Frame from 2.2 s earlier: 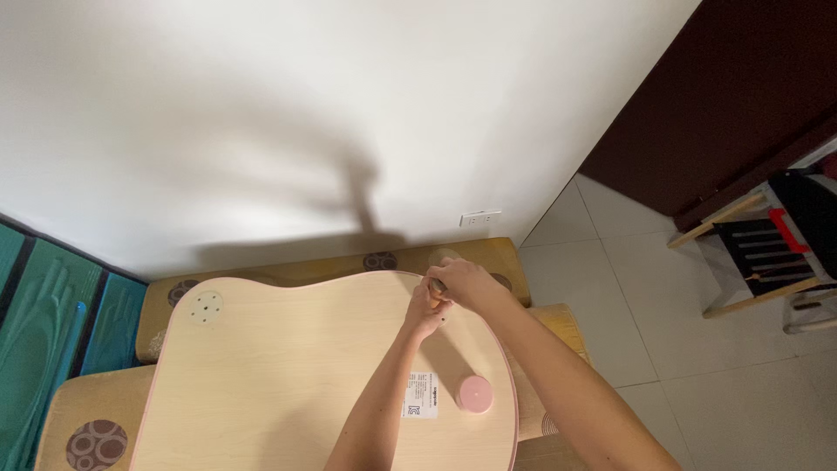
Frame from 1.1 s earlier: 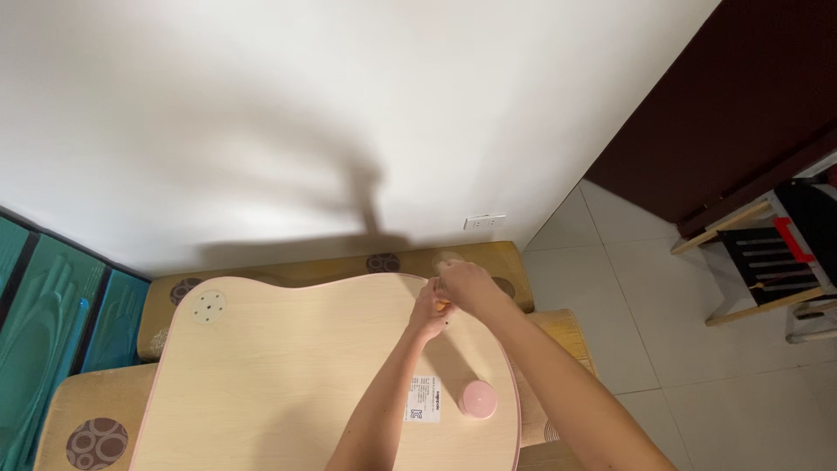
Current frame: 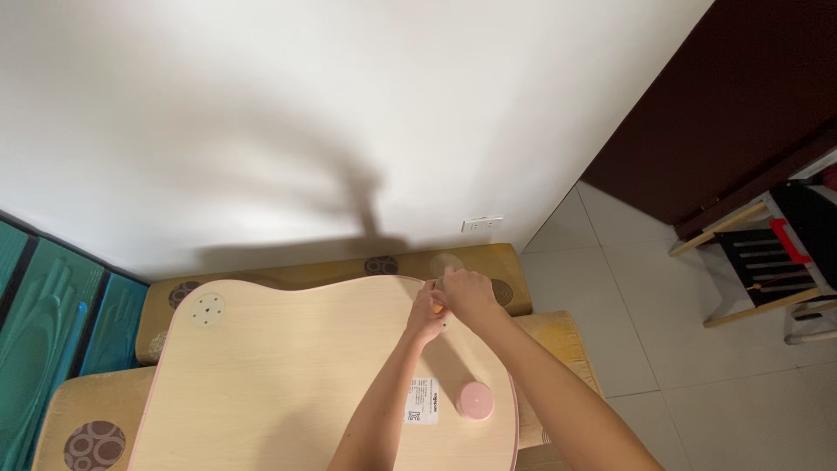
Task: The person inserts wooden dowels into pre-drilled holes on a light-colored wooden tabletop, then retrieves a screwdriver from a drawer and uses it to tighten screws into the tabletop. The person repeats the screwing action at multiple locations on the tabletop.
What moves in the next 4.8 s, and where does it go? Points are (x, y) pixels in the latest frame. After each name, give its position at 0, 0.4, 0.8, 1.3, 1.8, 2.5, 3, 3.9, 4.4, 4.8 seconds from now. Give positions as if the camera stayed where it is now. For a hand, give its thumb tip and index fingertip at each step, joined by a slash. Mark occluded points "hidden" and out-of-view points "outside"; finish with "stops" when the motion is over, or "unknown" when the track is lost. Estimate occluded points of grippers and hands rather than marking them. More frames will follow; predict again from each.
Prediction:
right hand: (433, 297)/(454, 283) (429, 309)/(449, 281) (440, 302)/(428, 284) (440, 308)/(430, 283) (437, 304)/(425, 290) (432, 296)/(438, 272) (433, 295)/(432, 274) (436, 301)/(427, 292) (443, 297)/(425, 287) (440, 301)/(435, 282)

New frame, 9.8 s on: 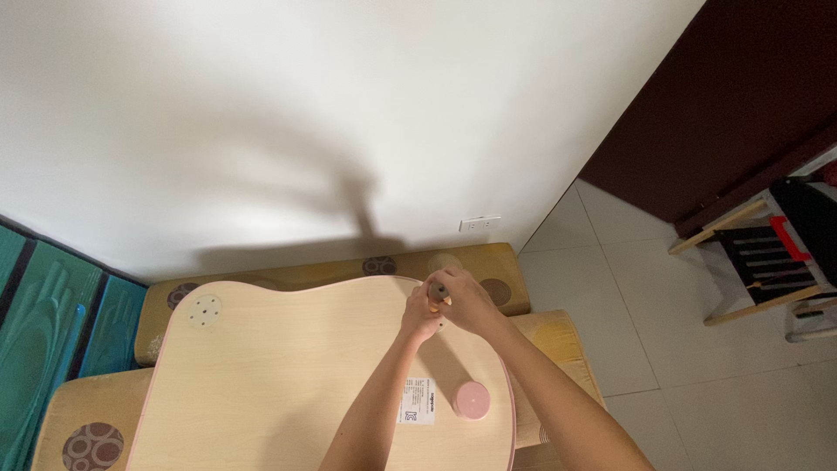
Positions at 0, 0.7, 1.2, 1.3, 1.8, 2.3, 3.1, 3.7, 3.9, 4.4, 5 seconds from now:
wooden table leg: (438, 293) (440, 295) (454, 306) (457, 317) (464, 381) (509, 453) outside outside outside outside outside
left hand: (450, 311)/(439, 280) (451, 310)/(439, 287) (475, 316)/(464, 291) (478, 339)/(469, 303) (460, 421)/(439, 360) outside/(491, 433) outside outside outside outside outside
right hand: (441, 309)/(433, 289) (446, 297)/(431, 279) (468, 288)/(450, 298) (467, 291)/(447, 293) (464, 381)/(465, 347) (510, 450)/(516, 404) outside outside outside outside outside

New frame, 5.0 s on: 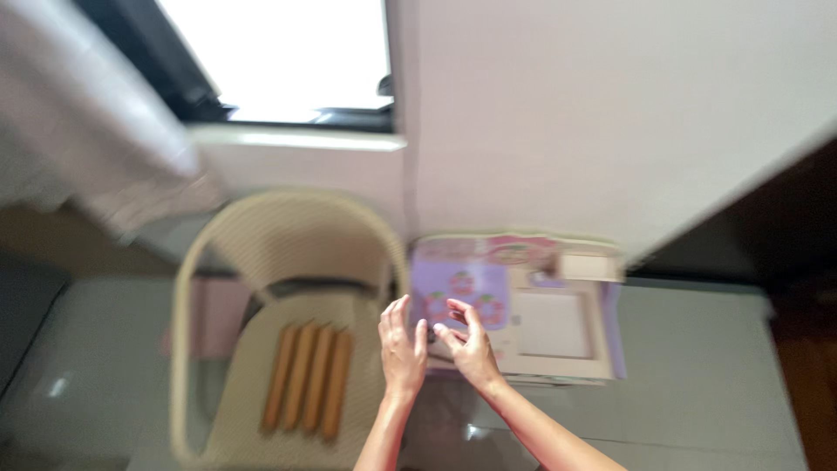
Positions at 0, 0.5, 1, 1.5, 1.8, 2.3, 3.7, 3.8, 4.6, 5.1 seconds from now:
left hand: (422, 322)/(404, 296) (739, 363)/(743, 335) outside unknown
right hand: (437, 328)/(449, 301) (750, 376)/(766, 369) outside outside unknown

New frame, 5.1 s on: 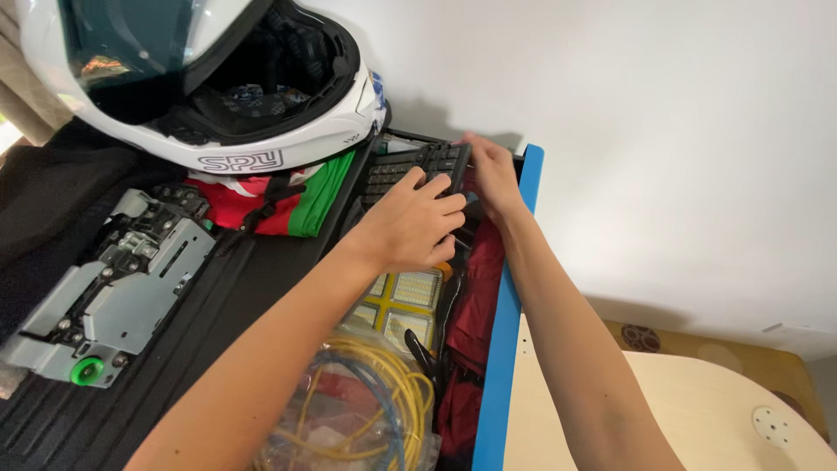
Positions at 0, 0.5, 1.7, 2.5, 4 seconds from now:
small black keyboard: (418, 186) (411, 169) (410, 162) (419, 165) (405, 162)
left hand: (451, 242)/(442, 230) (460, 217)/(453, 190) (458, 200)/(451, 182) (460, 204)/(452, 168) (462, 203)/(451, 173)
right hand: (467, 150)/(456, 155) (437, 245)/(434, 232) (436, 198)/(441, 189) (602, 237)/(601, 218) (462, 251)/(452, 240)

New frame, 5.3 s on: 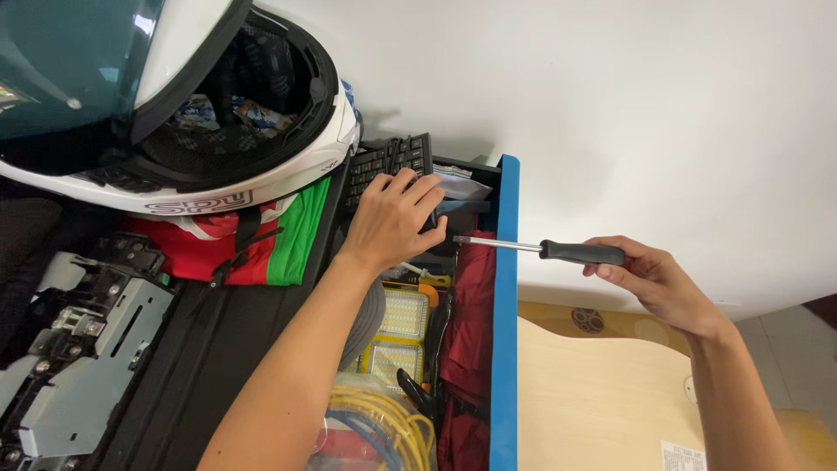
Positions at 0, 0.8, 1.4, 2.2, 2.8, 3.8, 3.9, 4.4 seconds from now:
blue-fronted plastic drawer: (505, 321) (505, 321) (505, 321) (505, 321) (505, 321) (505, 321) (505, 321) (480, 358)
small black keyboard: (391, 181) (386, 180) (388, 178) (389, 173) (390, 175) (388, 197) (380, 213) (373, 208)
flat screwdriver with dark handle: (547, 249) (587, 276) (457, 230) hidden hidden hidden hidden hidden
left hand: (442, 221)/(434, 197) (443, 220)/(431, 198) (447, 222)/(438, 196) (447, 227)/(438, 197) (449, 224)/(439, 196) (443, 259)/(433, 233) (441, 260)/(428, 242) (498, 412)/(493, 386)
right hand: (597, 269)/(580, 259) (620, 285)/(583, 273) (455, 241)/(458, 224) (424, 258)/(412, 245) (454, 270)/(444, 260) (527, 276)/(525, 261) (514, 277)/(513, 266) (498, 258)/(504, 245)

